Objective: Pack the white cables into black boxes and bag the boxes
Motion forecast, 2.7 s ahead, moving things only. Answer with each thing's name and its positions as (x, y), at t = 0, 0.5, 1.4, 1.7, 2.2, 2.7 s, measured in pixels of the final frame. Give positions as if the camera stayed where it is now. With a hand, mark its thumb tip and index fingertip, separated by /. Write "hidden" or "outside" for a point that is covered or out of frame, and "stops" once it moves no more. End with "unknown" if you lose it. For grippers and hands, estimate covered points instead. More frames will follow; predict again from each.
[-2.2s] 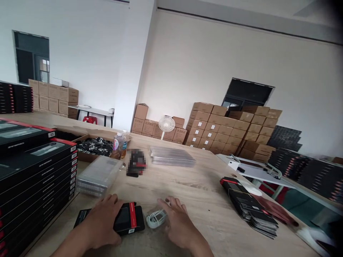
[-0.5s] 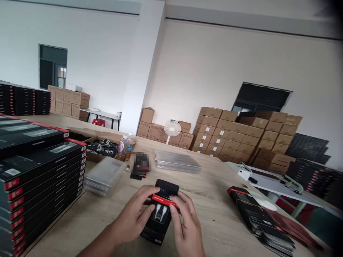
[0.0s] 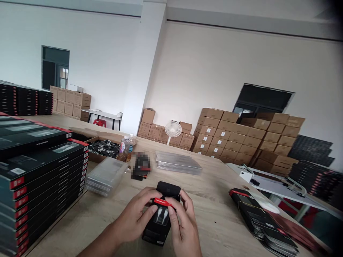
black cable box with red stripe: (161, 217) (159, 221) (159, 223) (159, 221) (167, 226) (161, 232)
left hand: (154, 206)/(163, 196) (153, 202)/(160, 194) (158, 200)/(164, 202) (156, 204)/(163, 197) (165, 225)/(166, 216) (167, 222)/(166, 217)
right hand: (171, 209)/(166, 199) (175, 215)/(176, 207) (174, 206)/(171, 207) (173, 212)/(170, 205) (188, 204)/(188, 199) (176, 209)/(176, 200)

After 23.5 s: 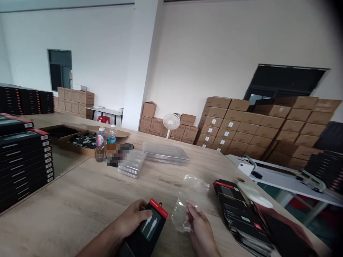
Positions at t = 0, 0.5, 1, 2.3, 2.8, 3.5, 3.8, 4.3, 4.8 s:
black cable box with red stripe: (145, 233) (144, 251) (137, 249) (143, 241) (145, 241) (149, 246) (156, 253) (155, 253) outside
clear plastic bag: (190, 201) (168, 205) (153, 206) (156, 215) (156, 220) (168, 217) (186, 221) (175, 217) (197, 204)
left hand: (152, 213)/(152, 207) (161, 224)/(162, 233) (156, 214)/(150, 222) (157, 219)/(146, 224) (152, 224)/(154, 225) (152, 229)/(158, 224) (159, 252)/(165, 224) (160, 248)/(166, 232) outside
right hand: (187, 202)/(186, 200) (169, 200)/(169, 198) (162, 219)/(164, 212) (159, 221)/(159, 229) (161, 225)/(158, 222) (179, 208)/(176, 206) (197, 208)/(196, 206) (181, 209)/(178, 208) (187, 217)/(184, 219)

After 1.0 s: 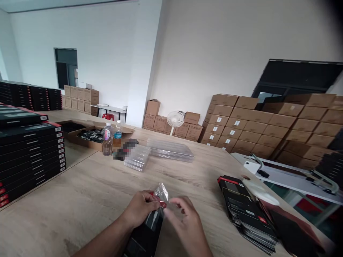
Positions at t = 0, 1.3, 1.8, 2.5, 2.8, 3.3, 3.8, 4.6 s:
black cable box with red stripe: (146, 233) (151, 227) (153, 227) (157, 232) (164, 237) (163, 236) (171, 247) (158, 237)
clear plastic bag: (160, 196) (163, 205) (163, 209) (174, 207) (192, 212) (181, 208) (204, 196) (167, 200)
left hand: (163, 203)/(157, 210) (164, 208)/(154, 212) (159, 213)/(161, 213) (159, 217)/(165, 213) (167, 236)/(172, 213) (168, 232)/(173, 219) outside/(174, 250) (162, 233)/(164, 202)
right hand: (169, 208)/(170, 202) (166, 210)/(166, 217) (168, 214)/(165, 212) (185, 199)/(182, 198) (204, 200)/(202, 199) (187, 200)/(185, 200) (193, 208)/(191, 209) (174, 207)/(168, 211)

